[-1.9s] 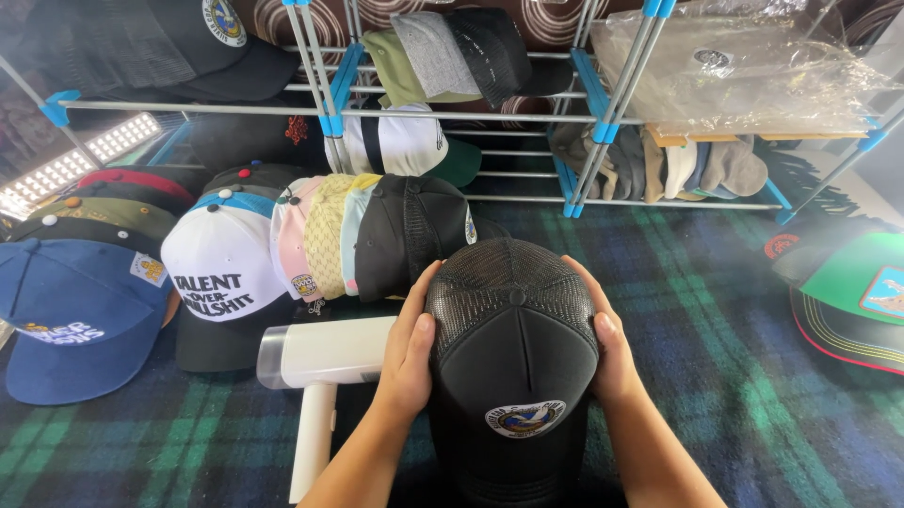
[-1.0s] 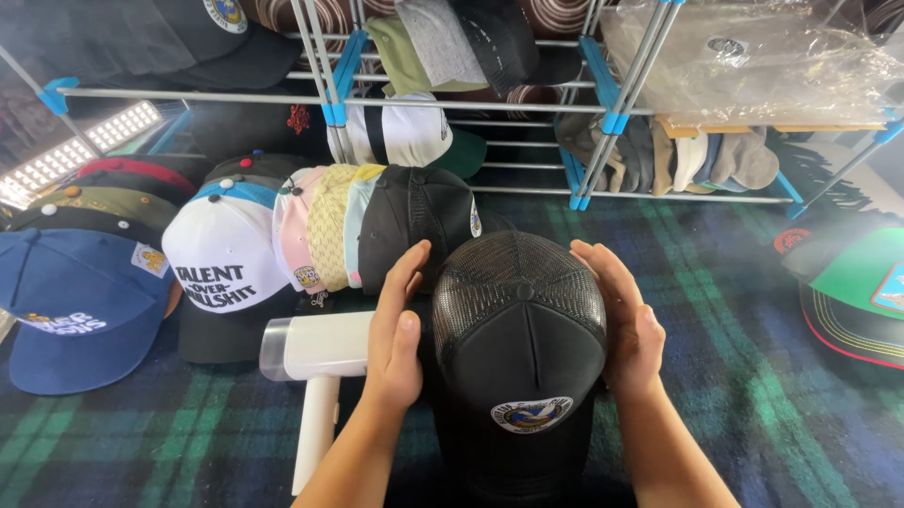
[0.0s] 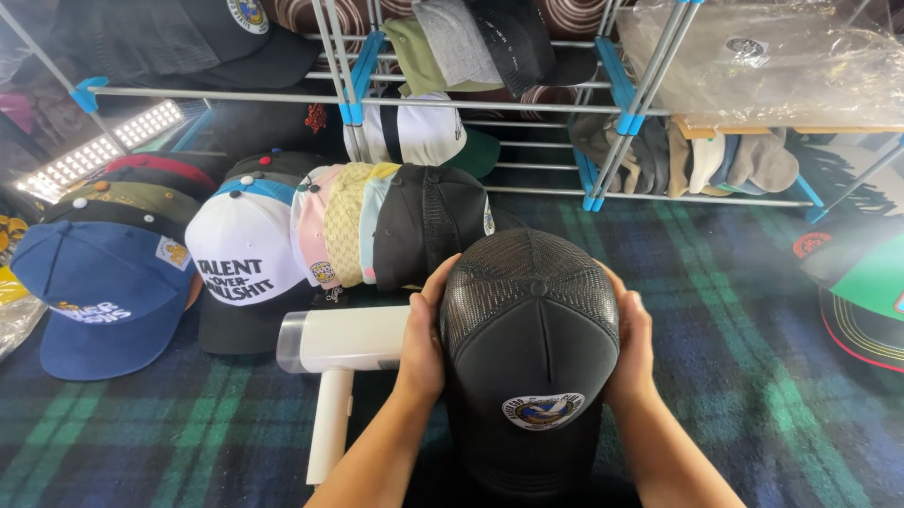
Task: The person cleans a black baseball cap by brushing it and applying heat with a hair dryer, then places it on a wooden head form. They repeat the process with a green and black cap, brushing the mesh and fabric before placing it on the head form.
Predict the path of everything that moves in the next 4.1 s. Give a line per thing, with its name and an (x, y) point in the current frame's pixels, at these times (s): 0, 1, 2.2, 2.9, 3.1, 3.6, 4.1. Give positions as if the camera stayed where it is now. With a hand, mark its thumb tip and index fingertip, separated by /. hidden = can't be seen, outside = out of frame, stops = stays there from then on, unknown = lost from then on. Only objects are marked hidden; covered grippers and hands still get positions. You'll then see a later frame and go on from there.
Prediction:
left hand: (418, 302)/(468, 258) (399, 282)/(454, 250) (447, 301)/(456, 259) (454, 340)/(442, 291) (455, 372)/(438, 315) (460, 357)/(445, 282) (471, 356)/(453, 258)
right hand: (641, 302)/(595, 263) (659, 288)/(606, 255) (627, 312)/(592, 253) (608, 398)/(593, 259) (606, 379)/(593, 270) (601, 351)/(595, 272) (615, 322)/(602, 291)

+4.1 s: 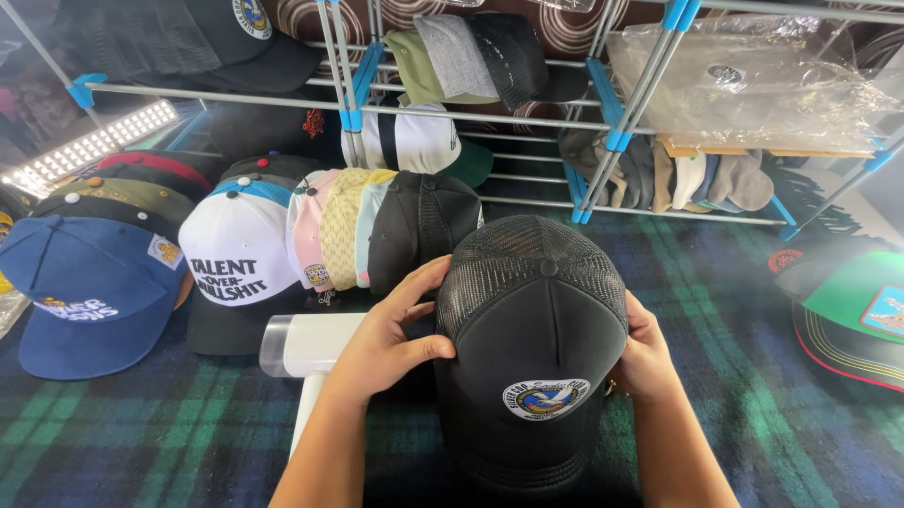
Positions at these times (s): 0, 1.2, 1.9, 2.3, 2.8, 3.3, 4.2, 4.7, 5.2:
black mesh trucker cap with round eagle patch: (528, 347) (531, 367) (526, 383) (526, 385) (525, 385) (520, 381) (530, 382) (527, 407) (522, 379)
left hand: (464, 356)/(448, 261) (422, 322)/(432, 321) (441, 336)/(440, 331) (440, 348)/(435, 339) (438, 343)/(431, 336) (424, 332)/(480, 296) (483, 335)/(507, 305) (521, 322)/(538, 297) (451, 278)/(472, 244)
right hand: (602, 328)/(589, 298) (658, 324)/(635, 312) (620, 319)/(610, 324) (608, 315)/(608, 317) (609, 313)/(610, 317) (615, 324)/(596, 310) (608, 319)/(577, 273) (541, 337)/(532, 312) (608, 309)/(576, 309)

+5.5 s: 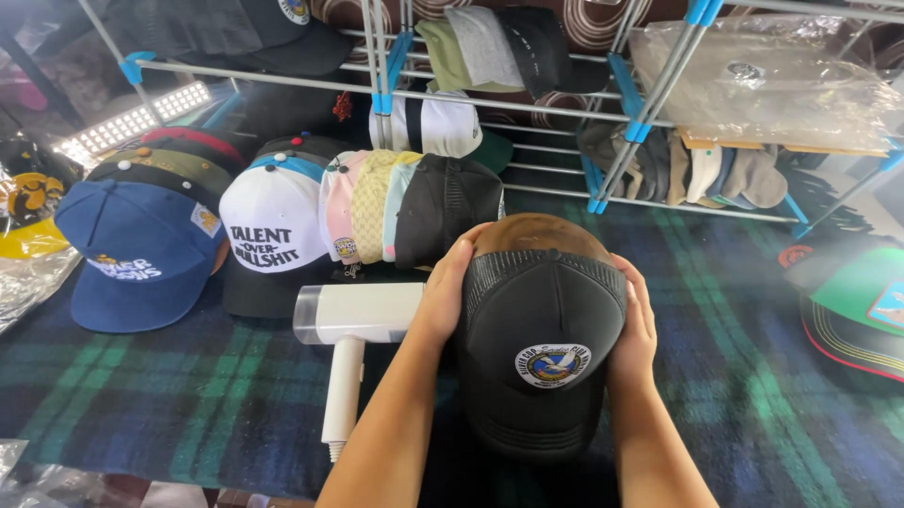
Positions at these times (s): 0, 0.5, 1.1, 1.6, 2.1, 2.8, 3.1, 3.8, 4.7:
black mesh trucker cap with round eagle patch: (541, 349) (548, 345) (531, 354) (535, 354) (544, 355) (521, 354) (525, 353) (548, 342) (558, 350)
left hand: (467, 239)/(493, 221) (465, 239)/(491, 228) (466, 231)/(489, 225) (460, 237)/(484, 232) (471, 268)/(479, 226) (463, 276)/(466, 235) (497, 303)/(511, 268) (478, 187)/(460, 165) (437, 166)/(433, 154)
right hand: (630, 285)/(616, 258) (614, 299)/(612, 275) (612, 281)/(593, 282) (639, 273)/(601, 279) (640, 275)/(608, 301) (530, 325)/(535, 295) (579, 283)/(566, 259) (624, 272)/(592, 243) (631, 272)/(601, 243)

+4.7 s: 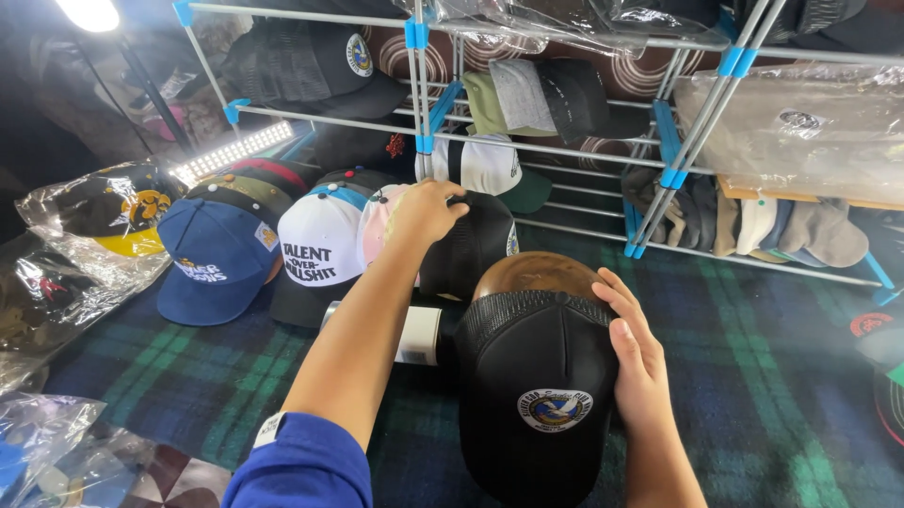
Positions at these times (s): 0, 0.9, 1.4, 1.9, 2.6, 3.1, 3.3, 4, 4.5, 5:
left hand: (461, 204)/(459, 192) (432, 189)/(427, 201) (423, 194)/(419, 199) (430, 185)/(416, 183) (498, 330)/(523, 305) (473, 306)/(490, 271) (471, 302)/(486, 268) (471, 262)/(508, 263) (480, 259)/(504, 264) (474, 274)/(507, 273)
right hand: (617, 320)/(594, 288) (616, 319)/(592, 288) (617, 319)/(592, 288) (616, 320)/(591, 289) (588, 352)/(573, 312) (600, 336)/(600, 296) (617, 321)/(602, 286) (642, 293)/(584, 298) (640, 295)/(591, 295) (644, 304)/(594, 289)

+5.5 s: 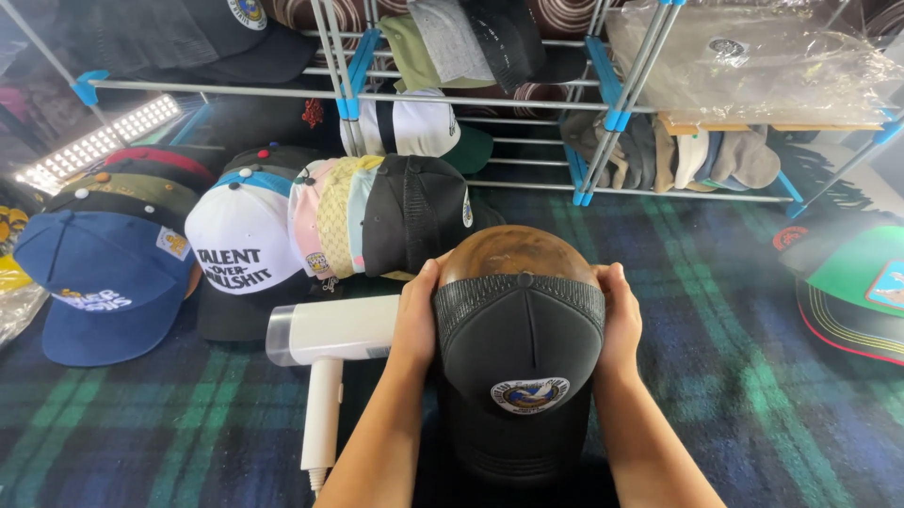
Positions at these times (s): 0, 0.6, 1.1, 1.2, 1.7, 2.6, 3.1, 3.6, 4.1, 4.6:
black mesh trucker cap with round eagle patch: (518, 375) (518, 374) (533, 373) (552, 397) (542, 274) (535, 188) (564, 188) (533, 190) (570, 206) (523, 149)
left hand: (437, 255)/(469, 243) (426, 260)/(454, 253) (459, 387)/(454, 372) (454, 394)/(454, 389) (421, 246)/(449, 227) (447, 156)/(485, 166) (475, 153)/(517, 179) (418, 166)/(487, 170) (451, 187)/(506, 198) (440, 180)/(470, 147)
right hand: (619, 269)/(586, 281) (627, 270)/(612, 326) (656, 271)/(650, 314) (691, 276)/(663, 329) (656, 235)/(612, 240) (593, 159)/(532, 168) (602, 166)/(551, 167) (618, 195)/(600, 189) (613, 209)/(596, 201) (613, 183)/(566, 158)

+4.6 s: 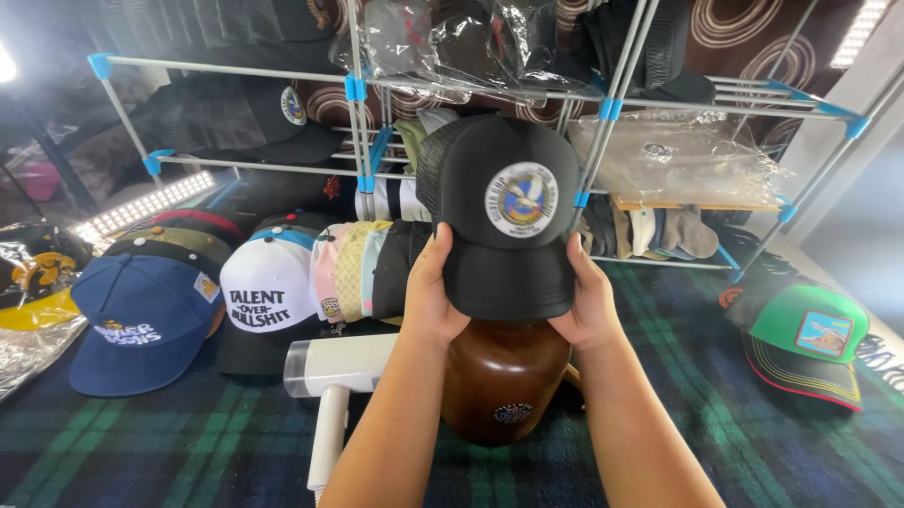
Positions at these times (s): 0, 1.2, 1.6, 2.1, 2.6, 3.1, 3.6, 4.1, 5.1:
black mesh trucker cap with round eagle patch: (506, 212) (518, 184) (503, 172) (503, 161) (526, 166) (508, 176) (589, 190) (563, 203) (442, 269)
left hand: (446, 230)/(468, 208) (450, 231)/(467, 222) (464, 232)/(461, 202) (471, 240)/(467, 208) (508, 261)/(512, 250) (483, 258)/(501, 245) (519, 274)/(532, 268) (430, 260)/(431, 241) (428, 284)/(428, 263)
right hand: (572, 238)/(538, 220) (544, 271)/(531, 312) (571, 236)/(538, 254) (555, 235)/(553, 212) (521, 259)/(533, 213) (508, 264)/(513, 236) (534, 261)/(538, 235) (542, 259)/(563, 237) (479, 296)/(479, 260)

